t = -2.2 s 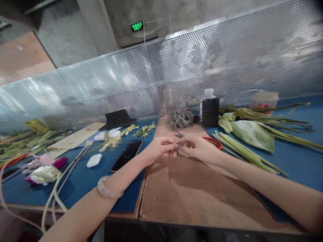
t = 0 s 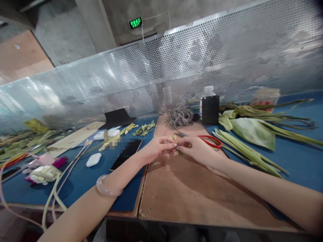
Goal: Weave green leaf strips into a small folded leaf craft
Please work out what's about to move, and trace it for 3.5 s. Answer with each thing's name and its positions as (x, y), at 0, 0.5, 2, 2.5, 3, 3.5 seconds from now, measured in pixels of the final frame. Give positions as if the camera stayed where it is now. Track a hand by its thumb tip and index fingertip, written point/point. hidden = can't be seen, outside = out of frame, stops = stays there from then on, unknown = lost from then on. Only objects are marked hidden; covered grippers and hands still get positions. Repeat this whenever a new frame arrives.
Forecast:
right hand: (178, 148)/(176, 151) (180, 152)/(182, 153) (180, 151)/(184, 153) (177, 150)/(180, 154) (177, 150)/(179, 152) (177, 149)/(177, 151)

